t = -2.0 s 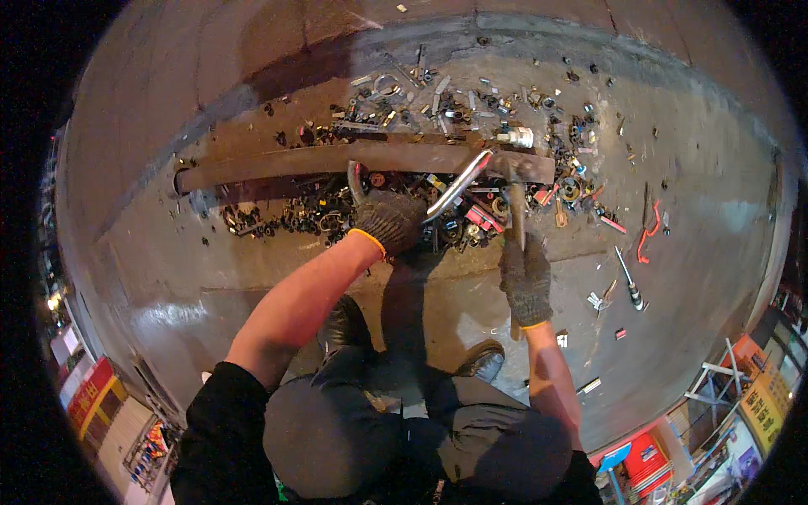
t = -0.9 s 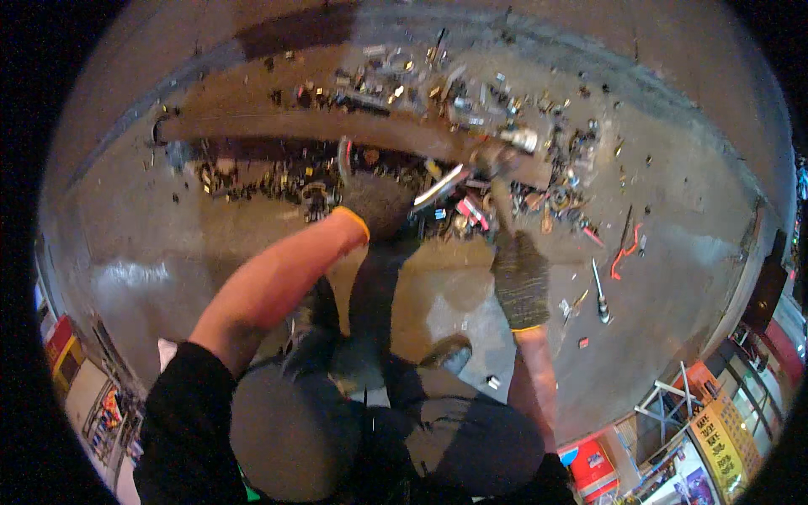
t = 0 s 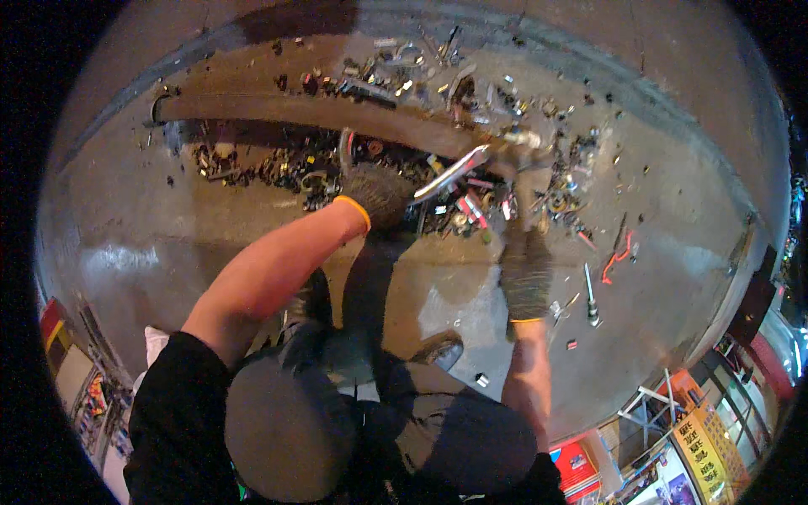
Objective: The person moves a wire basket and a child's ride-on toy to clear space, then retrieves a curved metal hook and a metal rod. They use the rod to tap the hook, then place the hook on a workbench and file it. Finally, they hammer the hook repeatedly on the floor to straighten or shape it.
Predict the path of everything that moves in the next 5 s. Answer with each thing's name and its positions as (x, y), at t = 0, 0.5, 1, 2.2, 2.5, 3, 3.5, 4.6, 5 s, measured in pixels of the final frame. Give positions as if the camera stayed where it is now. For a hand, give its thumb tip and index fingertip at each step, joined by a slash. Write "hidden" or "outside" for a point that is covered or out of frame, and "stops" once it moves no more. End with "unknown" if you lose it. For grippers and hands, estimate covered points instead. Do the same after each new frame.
curved chrome hook-shaped pipe: (422, 194) (422, 191) (423, 192) (412, 190) (387, 178) (377, 175) (390, 191) (392, 182) (396, 183)
wooden-handled hammer: (523, 198) (526, 200) (557, 203) (532, 210) (522, 210) (520, 205) (494, 199) (515, 170) (494, 162)
left hand: (412, 193)/(409, 179) (411, 196)/(408, 179) (404, 198)/(403, 190) (433, 217)/(398, 219) (415, 195)/(402, 199) (384, 175)/(389, 192) (380, 187)/(400, 198) (381, 181)/(399, 190) (386, 183)/(398, 194)
right hand: (515, 230)/(515, 232) (504, 232)/(513, 223) (539, 230)/(528, 229) (513, 231)/(507, 238) (508, 231)/(500, 241) (505, 228)/(498, 236) (478, 220)/(484, 225) (485, 222)/(491, 206) (477, 209)/(487, 211)

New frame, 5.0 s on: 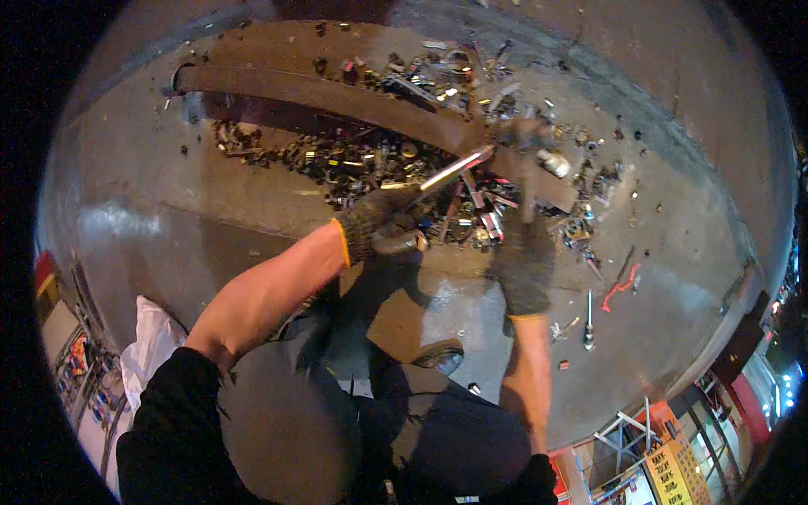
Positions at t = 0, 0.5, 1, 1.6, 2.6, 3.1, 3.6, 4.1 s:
curved chrome hook-shaped pipe: (424, 188) (424, 186) (424, 184) (404, 194) (390, 176) (391, 188) (400, 177) (414, 186)
wooden-handled hammer: (526, 184) (582, 198) (636, 253) (500, 205) (468, 183) (470, 162) (476, 155) (556, 244)
left hand: (415, 187)/(424, 200) (415, 191)/(416, 207) (418, 186)/(418, 205) (411, 172)/(428, 187) (373, 164)/(392, 158) (355, 162)/(388, 174) (383, 203)/(385, 185) (417, 153)/(415, 148)
right hand: (504, 228)/(512, 231) (527, 234)/(528, 228) (538, 267)/(539, 251) (483, 223)/(493, 228) (457, 205)/(467, 204) (453, 168)/(454, 183) (457, 160)/(460, 176) (538, 262)/(529, 261)

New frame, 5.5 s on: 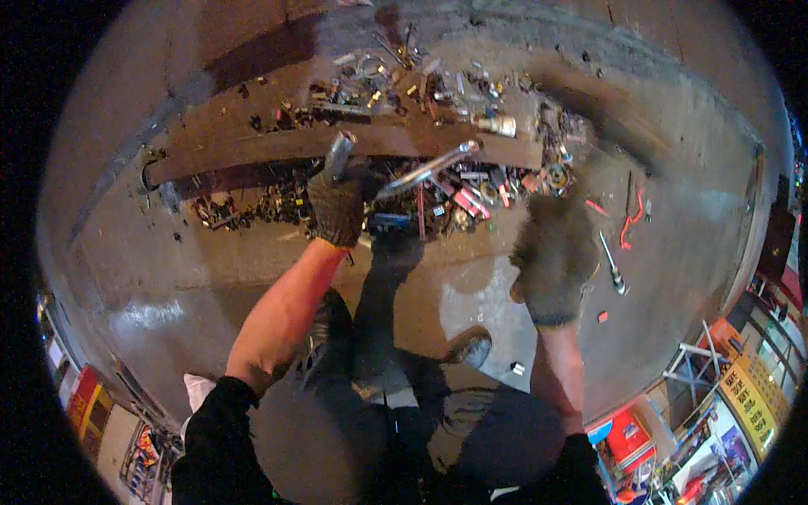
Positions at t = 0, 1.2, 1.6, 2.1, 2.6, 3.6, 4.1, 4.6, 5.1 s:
curved chrome hook-shaped pipe: (384, 193) (380, 199) (378, 201) (396, 189) (389, 179) (389, 174) (389, 173) (393, 179) (386, 193)
wooden-handled hammer: (585, 177) (524, 186) (501, 189) (511, 190) (516, 170) (591, 162) (634, 192) (641, 233) (638, 269)
left hand: (364, 164)/(366, 166) (362, 162)/(365, 162) (365, 161)/(370, 164) (384, 178)/(377, 180) (389, 199)/(384, 187) (387, 226)/(384, 213) (390, 230)/(393, 217) (393, 214)/(386, 200) (373, 184)/(373, 172)
right hand: (528, 242)/(532, 233) (506, 222)/(508, 211) (502, 214)/(510, 198) (494, 218)/(496, 209) (508, 201)/(504, 201) (554, 215)/(540, 210) (572, 222)/(556, 215) (556, 221)/(550, 208) (532, 236)/(524, 215)

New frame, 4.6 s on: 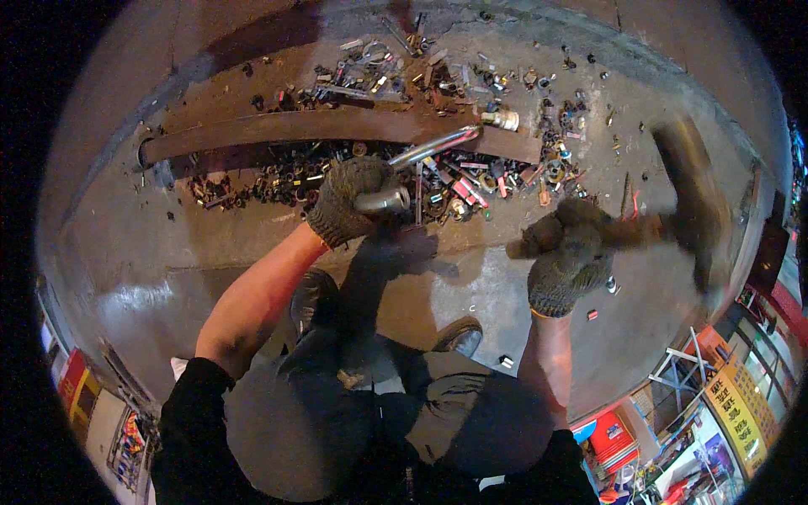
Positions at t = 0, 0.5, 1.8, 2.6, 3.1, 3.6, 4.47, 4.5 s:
curved chrome hook-shaped pipe: (394, 164) (385, 178) (379, 192) (389, 180) (394, 164) (395, 188) (381, 168) (382, 167)
wooden-handled hammer: (638, 231) (633, 266) (626, 226) (577, 170) (658, 216) (610, 202) (502, 170) (520, 162)
left hand: (391, 199)/(385, 185) (373, 168)/(374, 156) (358, 159)/(362, 151) (381, 173)/(377, 162) (402, 213)/(383, 191) (396, 215)/(381, 209) (372, 240)/(385, 225) (371, 241)/(384, 227)
right hand: (554, 214)/(549, 201) (530, 228)/(523, 207) (535, 220)/(534, 205) (549, 208)/(534, 203) (559, 227)/(549, 214) (557, 217)/(542, 209) (491, 183)/(496, 186) (498, 184)/(502, 185)

